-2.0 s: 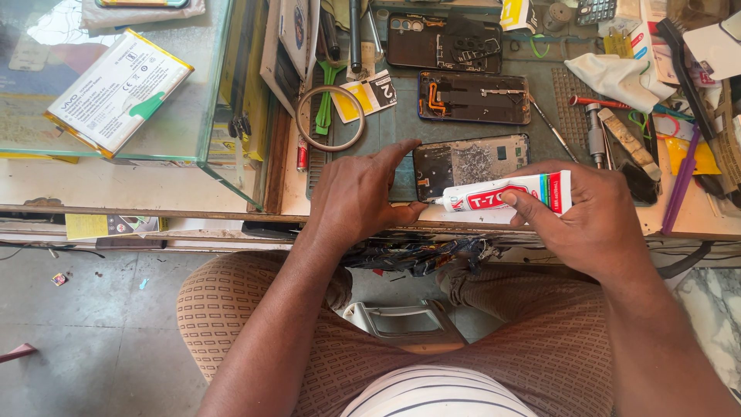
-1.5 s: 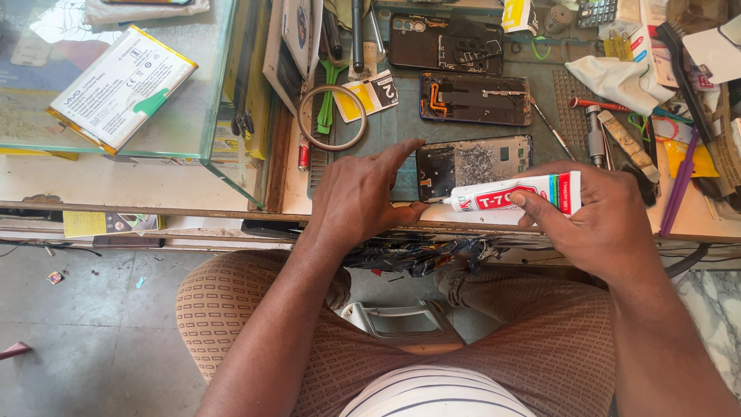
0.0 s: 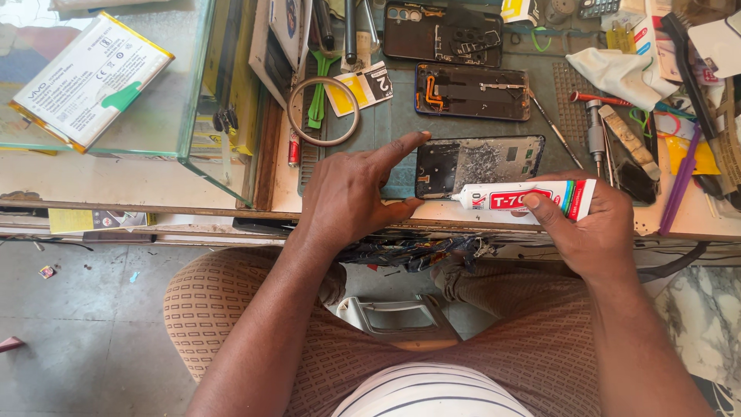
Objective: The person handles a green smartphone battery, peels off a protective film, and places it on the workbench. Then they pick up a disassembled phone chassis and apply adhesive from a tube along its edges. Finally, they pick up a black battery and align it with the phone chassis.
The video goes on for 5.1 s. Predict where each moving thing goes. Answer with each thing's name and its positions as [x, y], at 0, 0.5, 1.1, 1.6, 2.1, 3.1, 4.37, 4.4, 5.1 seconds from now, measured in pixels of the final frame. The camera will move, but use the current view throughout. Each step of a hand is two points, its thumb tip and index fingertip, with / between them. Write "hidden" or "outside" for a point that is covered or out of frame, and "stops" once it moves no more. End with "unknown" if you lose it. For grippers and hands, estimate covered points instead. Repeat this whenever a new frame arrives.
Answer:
white and red T-7000 glue tube: [527, 197] [526, 197] [529, 197] [531, 196] [533, 196] [540, 197] [555, 194] [555, 194] [564, 190]
right hand: [532, 198]/[535, 188] [532, 198]/[533, 187] [534, 199]/[536, 188] [534, 197]/[537, 187] [537, 198]/[540, 185] [546, 200]/[549, 186] [560, 198]/[563, 184] [561, 197]/[563, 184] [571, 193]/[573, 180]

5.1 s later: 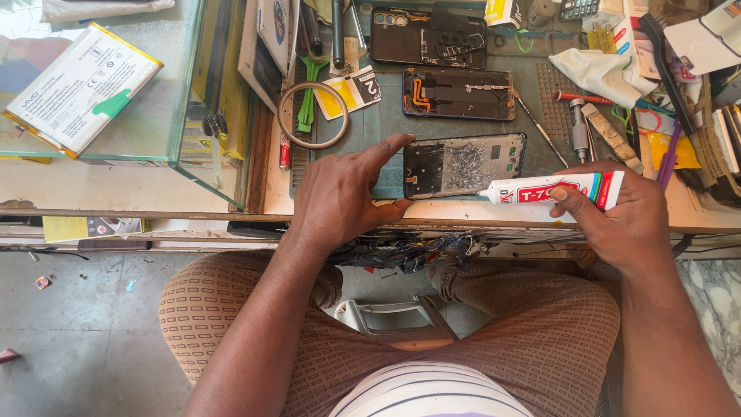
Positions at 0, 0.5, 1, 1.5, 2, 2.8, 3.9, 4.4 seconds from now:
white and red T-7000 glue tube: [553, 190] [557, 190] [554, 191] [562, 190] [574, 188] [568, 190] [581, 187] [590, 186]
right hand: [560, 193]/[562, 180] [563, 194]/[567, 183] [559, 193]/[560, 181] [569, 192]/[571, 179] [579, 189]/[582, 177] [574, 190]/[578, 180] [587, 191]/[590, 178] [595, 190]/[597, 178]

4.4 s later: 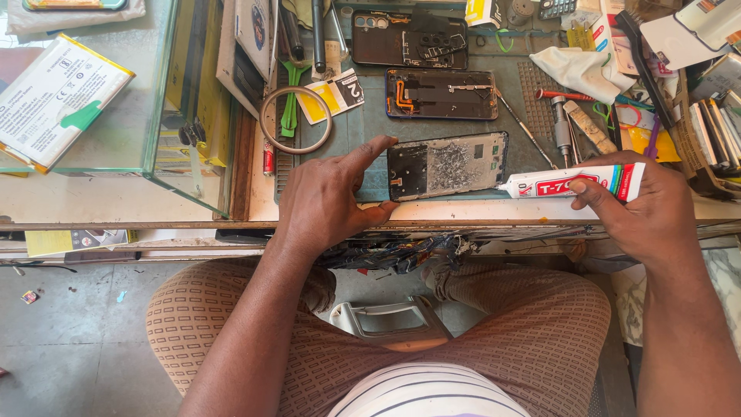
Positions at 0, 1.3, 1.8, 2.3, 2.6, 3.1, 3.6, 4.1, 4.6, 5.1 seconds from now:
white and red T-7000 glue tube: [574, 183] [581, 182] [582, 182] [586, 179] [588, 177] [592, 172] [591, 173] [590, 174] [594, 172] [605, 165]
right hand: [579, 186]/[581, 175] [586, 184]/[593, 170] [586, 184]/[592, 172] [592, 181]/[597, 172] [593, 179]/[598, 172] [597, 173]/[603, 167] [595, 174]/[602, 168] [593, 176]/[600, 168] [595, 173]/[602, 169] [607, 163]/[617, 159]

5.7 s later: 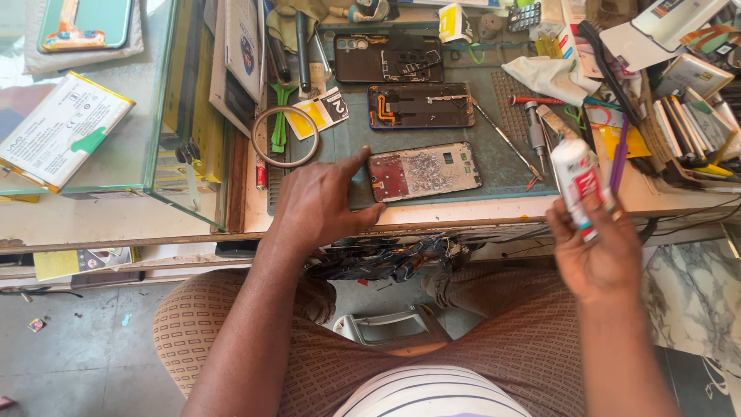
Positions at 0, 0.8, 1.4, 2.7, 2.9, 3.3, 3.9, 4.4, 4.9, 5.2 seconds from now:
white and red T-7000 glue tube: [581, 185] [461, 315] [450, 334] [448, 326] [448, 326] [448, 325] [446, 328] [453, 323] [446, 322] [451, 330]
small white glue cap: hidden [355, 309] [384, 297] [404, 303] [403, 302] [402, 303] [411, 305] [418, 307] [414, 309] [419, 312]
left hand: [380, 211]/[363, 144] [360, 299]/[368, 279] [371, 279]/[384, 253] [396, 285]/[403, 258] [394, 285]/[400, 257] [392, 285]/[400, 257] [415, 302]/[419, 265] [430, 305]/[428, 296] [424, 304]/[428, 293] [428, 314]/[435, 286]
right hand: [590, 201]/[588, 181] [463, 332]/[459, 299] [454, 349]/[448, 314] [449, 343]/[448, 313] [449, 342]/[448, 312] [448, 340]/[447, 312] [444, 342]/[448, 315] [456, 339]/[458, 312] [450, 340]/[445, 311] [456, 338]/[441, 317]

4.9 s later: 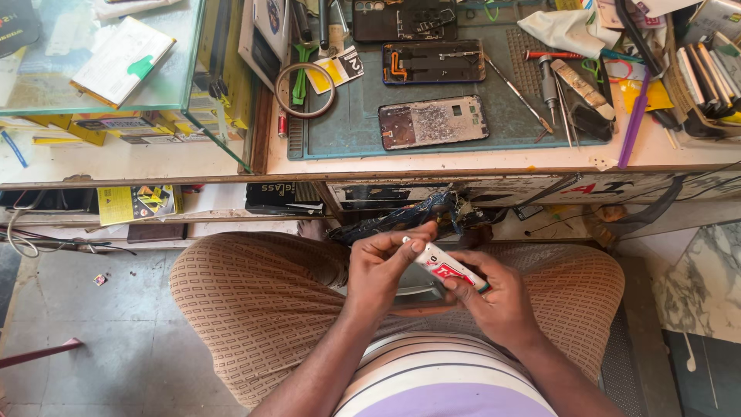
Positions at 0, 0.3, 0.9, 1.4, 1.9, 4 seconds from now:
white and red T-7000 glue tube: [447, 268] [451, 275] [575, 21] [568, 41] stops
small white glue cap: [408, 241] [413, 243] [480, 118] [542, 2] stops
left hand: [422, 244]/[428, 236] [422, 248]/[432, 227] [442, 251]/[451, 236] [541, 243]/[536, 190] [421, 221]/[429, 212] unknown
right hand: [450, 284]/[447, 259] [455, 281]/[443, 265] [610, 4]/outside [734, 71]/[673, 41] [547, 120]/[541, 114] [535, 133]/[530, 126]

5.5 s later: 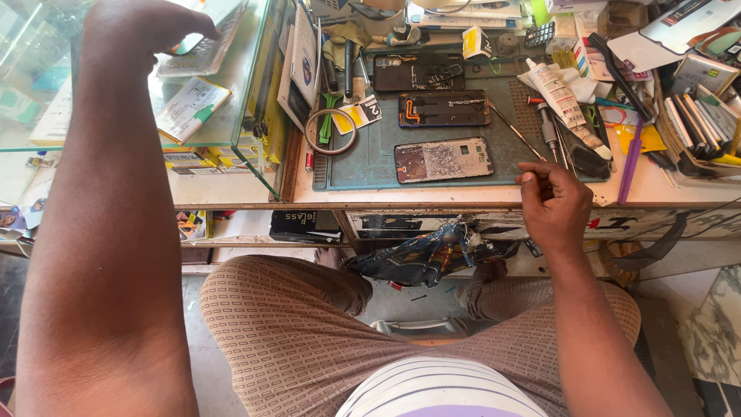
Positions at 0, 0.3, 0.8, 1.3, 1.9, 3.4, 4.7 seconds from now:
phone chassis with worn grey plate: [443, 161] [443, 161] [443, 161] [443, 161] [443, 161] [448, 135] [433, 213]
green-backed phone screen with orange flex cable: [185, 42] [270, 97] [498, 246] [540, 257] [589, 257] [622, 242] [484, 222]
left hand: [212, 38]/[178, 33] [230, 17]/[197, 16] [468, 290]/[460, 224] [489, 315]/[470, 219] [391, 195]/[371, 134] [435, 140]/[421, 89] [405, 220]/[419, 155]
right hand: [527, 173]/[524, 166] [533, 168]/[531, 160] [510, 280]/[515, 200] [527, 295]/[549, 215] [576, 290]/[600, 218] [588, 278]/[647, 204] [481, 271]/[482, 184]

